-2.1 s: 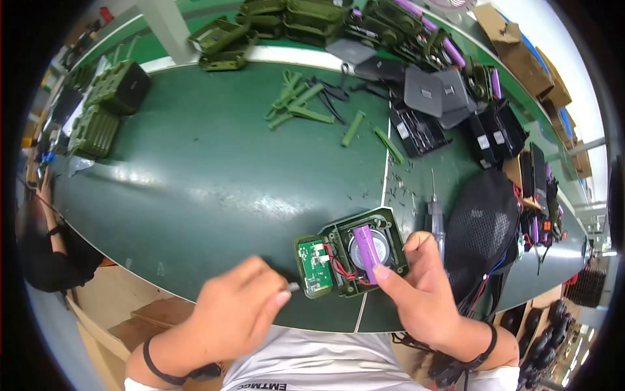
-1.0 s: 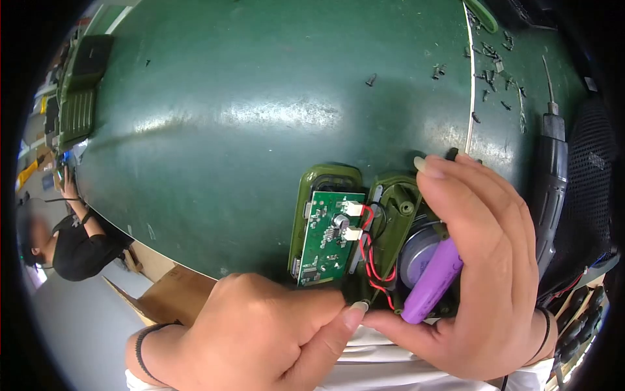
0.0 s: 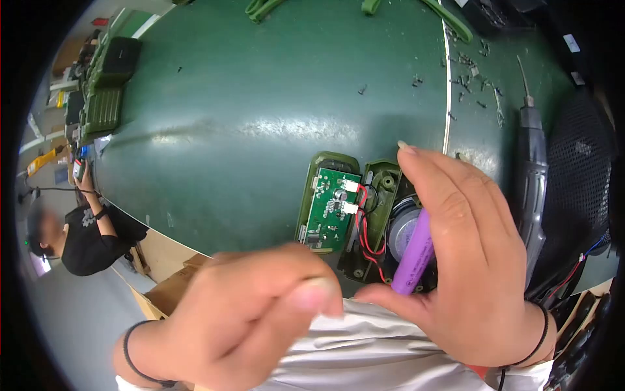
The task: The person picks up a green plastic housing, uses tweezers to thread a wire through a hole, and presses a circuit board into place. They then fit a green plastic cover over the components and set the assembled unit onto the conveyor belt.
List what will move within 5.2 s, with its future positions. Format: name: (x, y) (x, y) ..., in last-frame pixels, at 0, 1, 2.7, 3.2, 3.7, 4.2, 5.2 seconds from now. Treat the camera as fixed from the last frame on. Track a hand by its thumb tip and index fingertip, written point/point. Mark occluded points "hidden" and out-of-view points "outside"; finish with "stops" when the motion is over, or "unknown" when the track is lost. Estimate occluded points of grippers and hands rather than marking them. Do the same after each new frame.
green speaker housing with purple battery: (402, 233) hidden (404, 225) (403, 227) (399, 224) (401, 230) (451, 193)
green knob panel with circuit board: (329, 203) (329, 203) (329, 204) (333, 204) (333, 203) (333, 207) (412, 241)
left hand: (321, 285)/(318, 305) (325, 313)/(288, 313) (345, 310)/(333, 298) (356, 294)/(322, 292) (347, 297)/(315, 297) (342, 309)/(298, 308) (346, 289)/(347, 191)

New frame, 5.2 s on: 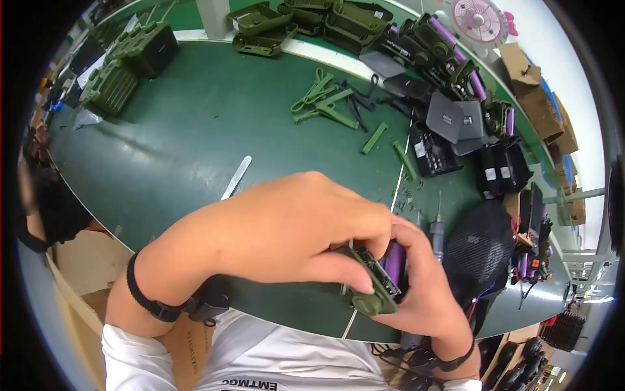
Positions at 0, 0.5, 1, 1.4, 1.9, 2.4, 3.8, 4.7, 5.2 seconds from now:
green speaker housing with purple battery: (389, 262) (393, 244) stops
green knob panel with circuit board: (371, 282) (384, 276) (379, 301) (376, 306) (380, 308) (382, 302) (385, 293) (386, 308) (386, 307)
left hand: (361, 289)/(363, 254) (366, 256)/(373, 240) (363, 280)/(385, 253) (356, 278)/(378, 258) (348, 275)/(375, 269) (356, 278)/(376, 261) (364, 272)/(392, 242) (373, 280)/(375, 278) (375, 296)/(376, 282)
right hand: (361, 304)/(380, 228) (363, 293)/(388, 249) (370, 296)/(388, 265) (390, 292)/(394, 280) (383, 293)/(394, 280) (380, 296)/(389, 274) (369, 307)/(400, 261) (369, 323)/(401, 286) (372, 318)/(400, 287)

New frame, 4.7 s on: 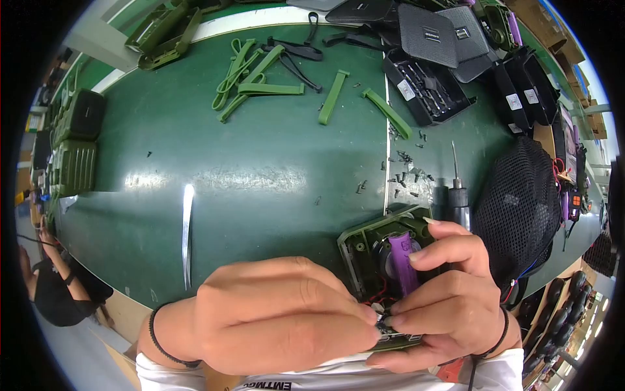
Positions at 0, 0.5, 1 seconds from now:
green knob panel with circuit board: (393, 332) (393, 331) (389, 309)
left hand: (355, 327)/(351, 333) (356, 351)/(349, 345) (375, 358)/(364, 349)
right hand: (368, 358)/(400, 324) (372, 353)/(401, 321) (374, 324)/(390, 295)

